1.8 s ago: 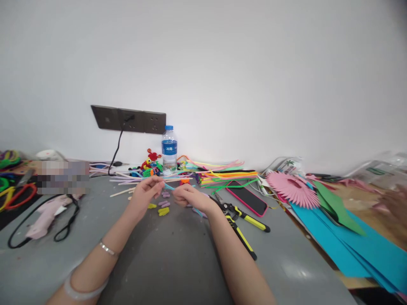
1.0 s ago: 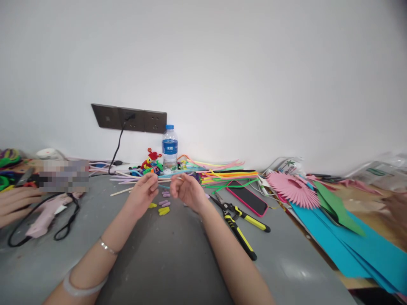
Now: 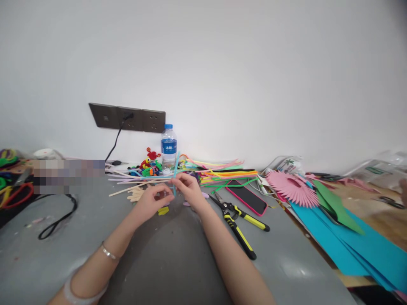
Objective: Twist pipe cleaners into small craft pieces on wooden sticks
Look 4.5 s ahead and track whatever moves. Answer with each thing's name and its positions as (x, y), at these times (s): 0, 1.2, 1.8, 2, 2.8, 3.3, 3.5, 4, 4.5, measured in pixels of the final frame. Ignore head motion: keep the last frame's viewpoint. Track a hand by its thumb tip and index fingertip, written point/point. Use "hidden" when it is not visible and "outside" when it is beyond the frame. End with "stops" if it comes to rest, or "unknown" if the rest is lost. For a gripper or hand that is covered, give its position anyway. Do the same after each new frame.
light blue pipe cleaner: (176, 174) (176, 174) (178, 176) (181, 172) (178, 177) (178, 182) (180, 177) (180, 182) (177, 180)
left hand: (176, 197)/(171, 200) (177, 198)/(171, 200) (165, 181)/(162, 184) (173, 190)/(168, 194) (163, 179)/(160, 183) (172, 200)/(167, 203) (165, 184)/(163, 186) (168, 184)/(160, 190) (169, 192)/(166, 193)
right hand: (171, 178)/(174, 186) (172, 178)/(174, 184) (173, 177)/(172, 180) (174, 177)/(174, 181) (172, 181)/(173, 183) (171, 188)/(172, 190) (176, 179)/(177, 180) (171, 184)/(173, 185) (173, 183)/(173, 185)

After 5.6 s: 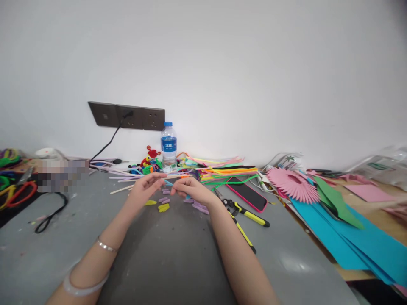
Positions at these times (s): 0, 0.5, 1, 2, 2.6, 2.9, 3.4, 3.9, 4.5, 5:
light blue pipe cleaner: (172, 186) (176, 190) (178, 176) (179, 179) (177, 180) (179, 175) stops
left hand: (166, 180)/(166, 178) (174, 196)/(170, 202) (173, 188)/(171, 195) (171, 188)/(169, 186) (176, 196)/(174, 198) (169, 181)/(166, 183) (170, 182)/(167, 185) (174, 188)/(172, 191) stops
right hand: (173, 184)/(172, 195) (176, 182)/(178, 192) (176, 176)/(178, 179) (178, 173)/(181, 179) (173, 180)/(180, 185) (178, 174)/(181, 177) (177, 174)/(180, 177) (178, 173)/(181, 178) (176, 175)/(178, 178) (179, 173)/(181, 177)

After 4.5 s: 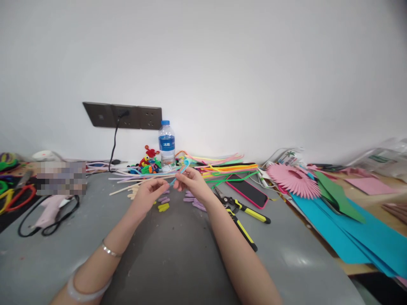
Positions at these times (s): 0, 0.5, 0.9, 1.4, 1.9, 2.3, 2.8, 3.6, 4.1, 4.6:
light blue pipe cleaner: (179, 174) (179, 174) (178, 174) (178, 174) (174, 180) (175, 175) (173, 182) (173, 182) (174, 179) (171, 187)
left hand: (172, 185)/(168, 189) (172, 185)/(169, 189) (170, 182)/(167, 187) (172, 185)/(168, 191) (176, 195)/(171, 199) (170, 185)/(165, 191) (173, 195)/(165, 198) (169, 189)/(162, 194) (168, 185)/(163, 189) (171, 196)/(166, 200)
right hand: (175, 174)/(177, 177) (177, 172)/(180, 176) (175, 174)/(177, 179) (175, 174)/(176, 178) (170, 182)/(174, 187) (175, 175)/(174, 177) (171, 185)/(174, 188) (170, 188)/(172, 188) (170, 184)/(174, 182) (168, 191)/(174, 192)

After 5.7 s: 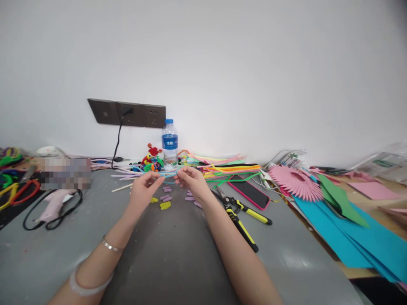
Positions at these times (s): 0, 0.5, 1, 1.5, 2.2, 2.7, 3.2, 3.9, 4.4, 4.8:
light blue pipe cleaner: (169, 175) (166, 174) (169, 174) (173, 181) (172, 181) (178, 185) (186, 211) (182, 211) stops
left hand: (165, 177)/(161, 180) (160, 174)/(158, 177) (165, 176)/(163, 179) (171, 183)/(170, 178) (169, 180)/(165, 175) (173, 186)/(173, 185) (183, 208)/(184, 204) (178, 193)/(179, 193) (176, 190)/(178, 190) (174, 187)/(176, 188)
right hand: (176, 172)/(179, 175) (174, 171)/(175, 174) (176, 170)/(176, 173) (179, 175)/(177, 177) (177, 181)/(180, 183) (185, 178)/(186, 180) (211, 164)/(209, 161) (213, 163)/(211, 163) (202, 159)/(196, 157) (192, 158)/(189, 159)

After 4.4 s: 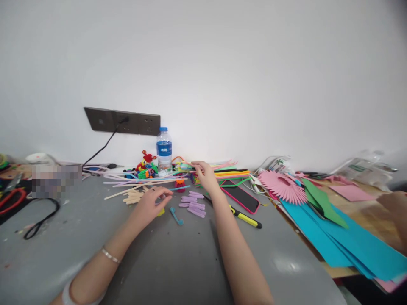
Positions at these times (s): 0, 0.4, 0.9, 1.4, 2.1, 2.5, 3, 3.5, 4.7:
long yellow pipe cleaner: hidden hidden hidden hidden (185, 169) (182, 167) (167, 168) (120, 131) (171, 170)
left hand: (171, 196)/(173, 196) (168, 193)/(171, 193) (165, 190)/(168, 190) (171, 172)/(173, 170) (179, 168)/(180, 170) (174, 162)/(172, 165) (140, 165)/(140, 169) (70, 163)/(69, 164) (148, 177)/(148, 181)
right hand: (195, 165)/(190, 163) (187, 164)/(183, 165) (185, 172)/(183, 167) (184, 173)/(182, 170) (188, 170)/(186, 170) (188, 170)/(186, 168) (187, 169)/(184, 169) (187, 165)/(184, 163) (223, 186)/(222, 189)

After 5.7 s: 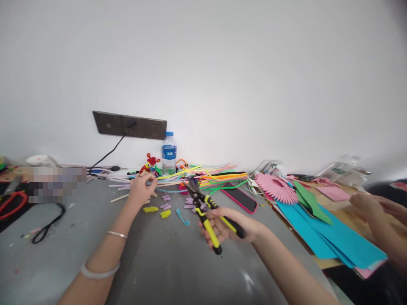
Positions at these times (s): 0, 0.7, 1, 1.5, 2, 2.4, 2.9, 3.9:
long yellow pipe cleaner: (177, 174) (180, 175) (180, 175) (196, 170) stops
yellow and black pliers: (207, 210) (184, 204) (184, 204) (196, 197) (198, 221) (205, 231) (206, 231) (202, 263)
short yellow pipe cleaner piece: hidden hidden hidden (163, 177) (176, 186) (189, 191) (190, 191) (184, 219)
left hand: (155, 179)/(155, 184) (157, 179)/(156, 184) (158, 180)/(156, 185) (158, 177)/(158, 181) (173, 189)/(171, 195) (180, 196)/(179, 202) (184, 195)/(183, 199) (183, 221)/(176, 227)
right hand: (212, 213)/(204, 229) (176, 201)/(180, 211) (176, 203)/(181, 211) (188, 203)/(191, 205) (192, 230)/(194, 229) (200, 242)/(200, 241) (201, 241)/(201, 240) (199, 278)/(201, 278)

